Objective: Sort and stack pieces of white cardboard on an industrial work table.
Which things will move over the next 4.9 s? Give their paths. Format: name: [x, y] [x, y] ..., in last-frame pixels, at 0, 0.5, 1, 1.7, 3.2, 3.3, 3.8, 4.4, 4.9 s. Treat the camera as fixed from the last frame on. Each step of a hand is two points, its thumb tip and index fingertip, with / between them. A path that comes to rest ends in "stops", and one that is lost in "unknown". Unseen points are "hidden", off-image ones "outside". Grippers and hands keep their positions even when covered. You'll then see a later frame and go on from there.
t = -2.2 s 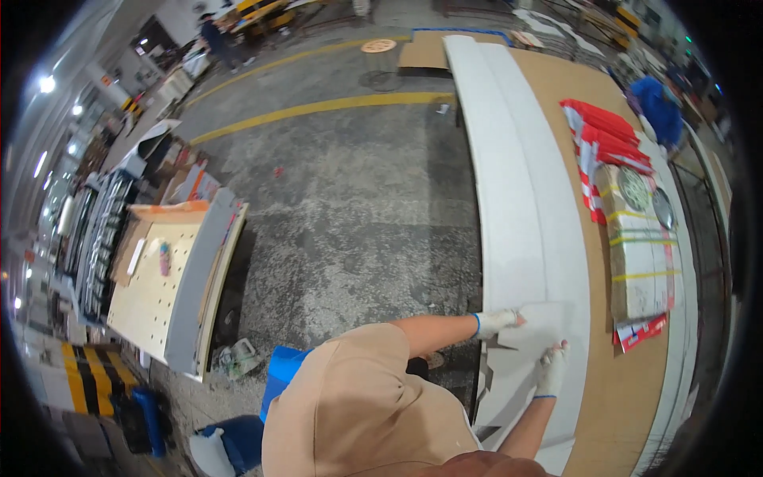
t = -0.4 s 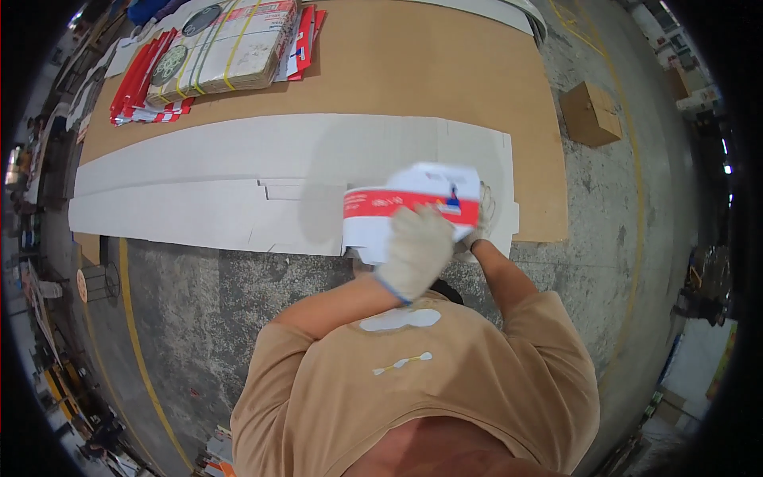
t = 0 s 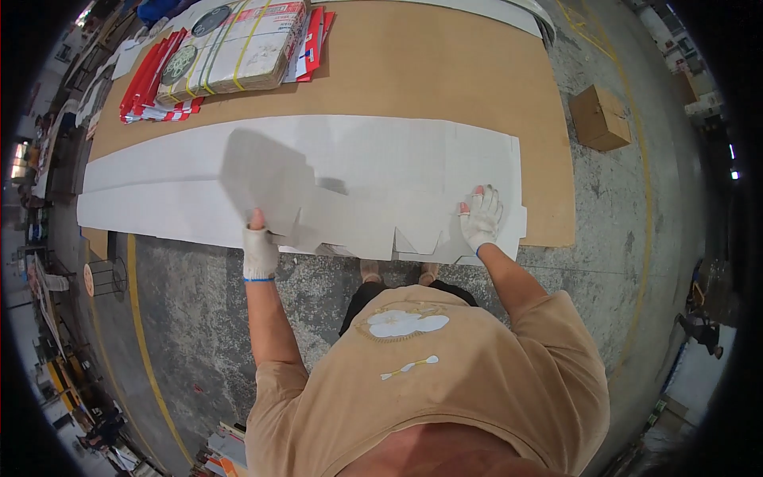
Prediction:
stack of white die-cut cardboard blanks: [352, 215] [421, 200] [359, 213] [396, 215] [441, 190] [366, 210] [390, 208] [364, 211] [377, 207]
left hand: [258, 208]/[265, 192] [429, 214]/[432, 191] [279, 215]/[283, 203] [362, 213]/[359, 209] [413, 221]/[405, 201] [335, 229]/[328, 215] [363, 222]/[356, 203] [347, 229]/[339, 222] [350, 219]/[341, 212]
right hand: [462, 206]/[481, 186] [476, 209]/[492, 189] [481, 206]/[495, 189] [456, 214]/[469, 190] [471, 213]/[484, 189] [471, 214]/[487, 189] [475, 214]/[489, 189] [481, 216]/[493, 191] [489, 218]/[502, 194]

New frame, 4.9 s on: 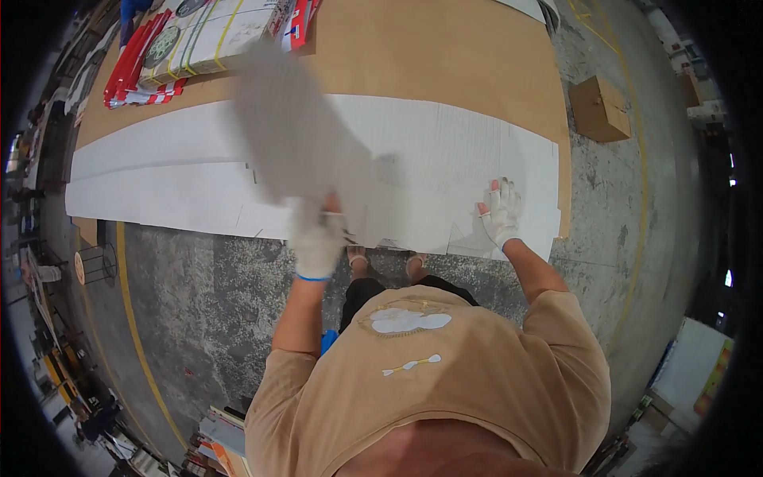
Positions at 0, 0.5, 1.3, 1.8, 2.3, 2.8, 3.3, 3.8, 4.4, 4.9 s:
stack of white die-cut cardboard blanks: [364, 191] [365, 186] [359, 204] [365, 216] [364, 217] [371, 210] [362, 208] [344, 211] [350, 203] [327, 208]
long white cardboard sheet: [232, 145] [232, 145] [232, 145] [297, 131] [289, 144] [268, 146] stops
left hand: [334, 204]/[325, 197] [342, 198]/[332, 196] [277, 211]/[278, 213] [269, 220]/[272, 219] [271, 225]/[271, 228] [276, 220]/[281, 222] [281, 219]/[285, 221] [232, 211]/[238, 213] [224, 213]/[231, 214] [222, 193]/[229, 190]
right hand: [481, 205]/[496, 180] [479, 205]/[494, 181] [489, 205]/[505, 185] [530, 140]/[532, 133] [540, 146]/[544, 139] [471, 210]/[485, 187] [473, 209]/[486, 185] [490, 211]/[500, 190] [483, 214]/[496, 192] [496, 212]/[505, 191]

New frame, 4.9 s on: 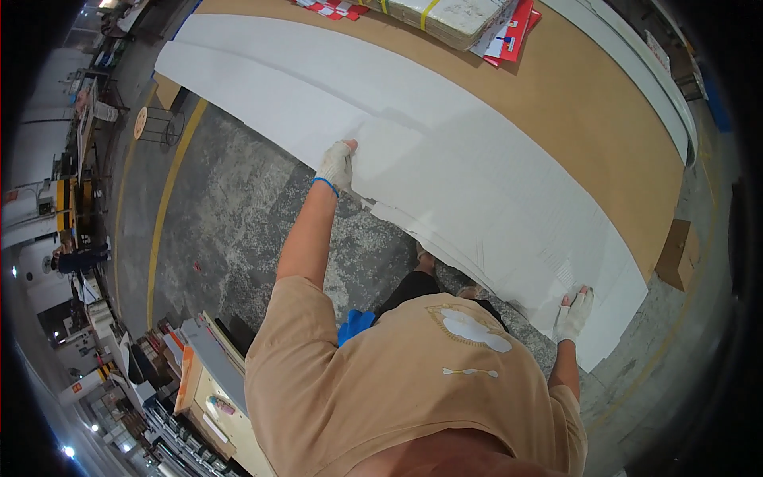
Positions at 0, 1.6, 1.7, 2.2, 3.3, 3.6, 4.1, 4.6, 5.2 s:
stack of white die-cut cardboard blanks: [447, 215] [487, 234] [483, 231] [468, 227] [489, 239] stops
left hand: [351, 139]/[358, 139] [404, 197]/[406, 198] [406, 199]/[399, 198] [406, 198]/[413, 194] [420, 177]/[422, 175] [419, 177]/[419, 181] [412, 170]/[421, 170] [411, 174]/[413, 180] [423, 202]/[430, 200]
right hand: [568, 298]/[585, 286] [556, 290]/[576, 278] [555, 289]/[576, 277] [565, 290]/[584, 278] stops

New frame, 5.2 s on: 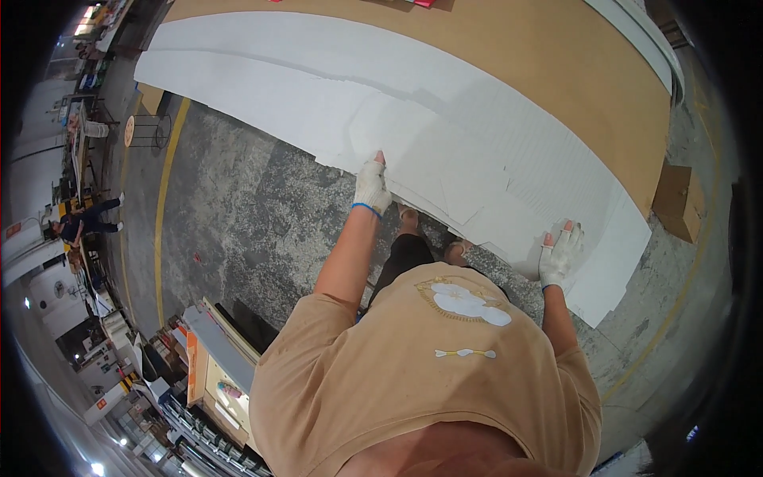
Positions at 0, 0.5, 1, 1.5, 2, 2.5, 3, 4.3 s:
stack of white die-cut cardboard blanks: [453, 185] [474, 184] [492, 192] [523, 218] [510, 209] [505, 200] [487, 206] [489, 204]
left hand: [377, 150]/[387, 149] [383, 167]/[419, 156] [463, 198]/[460, 182] [499, 243]/[498, 221] [503, 234]/[502, 209] [487, 216]/[485, 195] [432, 187]/[428, 175] [434, 190]/[430, 181]
right hand: [549, 234]/[571, 219] [547, 231]/[570, 217] [560, 238]/[584, 228] [559, 235]/[581, 226] [563, 244]/[585, 233] [558, 238]/[580, 227] unknown

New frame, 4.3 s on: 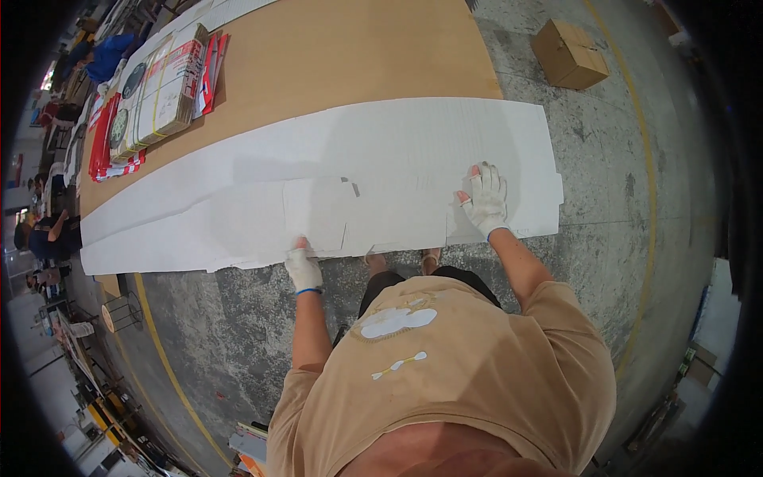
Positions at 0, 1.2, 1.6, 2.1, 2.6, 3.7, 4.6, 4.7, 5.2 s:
stack of white die-cut cardboard blanks: [358, 215] [348, 218] [351, 216] [366, 211] [395, 209] [382, 205] [399, 207] stops
left hand: [301, 238]/[299, 233] [282, 236]/[288, 225] [288, 236]/[292, 228] [298, 235]/[319, 220] [310, 228]/[314, 225] [298, 216]/[303, 211] [292, 210]/[299, 205] [291, 210]/[300, 205] [292, 208]/[287, 209]

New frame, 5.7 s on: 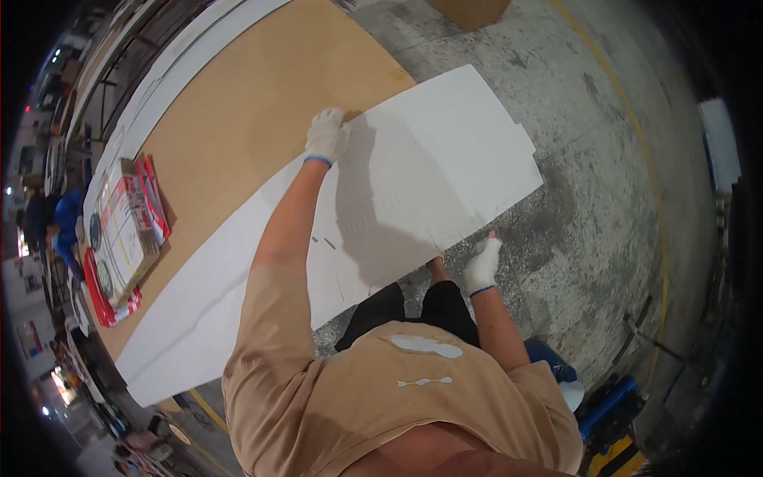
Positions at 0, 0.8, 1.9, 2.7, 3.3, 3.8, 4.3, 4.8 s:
stack of white die-cut cardboard blanks: [364, 244] [364, 244] [350, 252] [342, 258] stops
long white cardboard sheet: [244, 256] [260, 252] [267, 242] [256, 258] stops
left hand: [344, 123]/[340, 115] [260, 174]/[256, 170] [277, 242]/[280, 235] [249, 271]/[254, 263] [236, 288]/[243, 280] [215, 303]/[219, 298] [203, 315]/[205, 309] [196, 325]/[196, 321]
right hand: [496, 228]/[494, 227] [417, 269]/[394, 257] [390, 284]/[376, 263] [345, 311]/[338, 296] [317, 309]/[310, 289] [277, 351]/[284, 346] [263, 364]/[271, 358] [245, 379]/[247, 367]

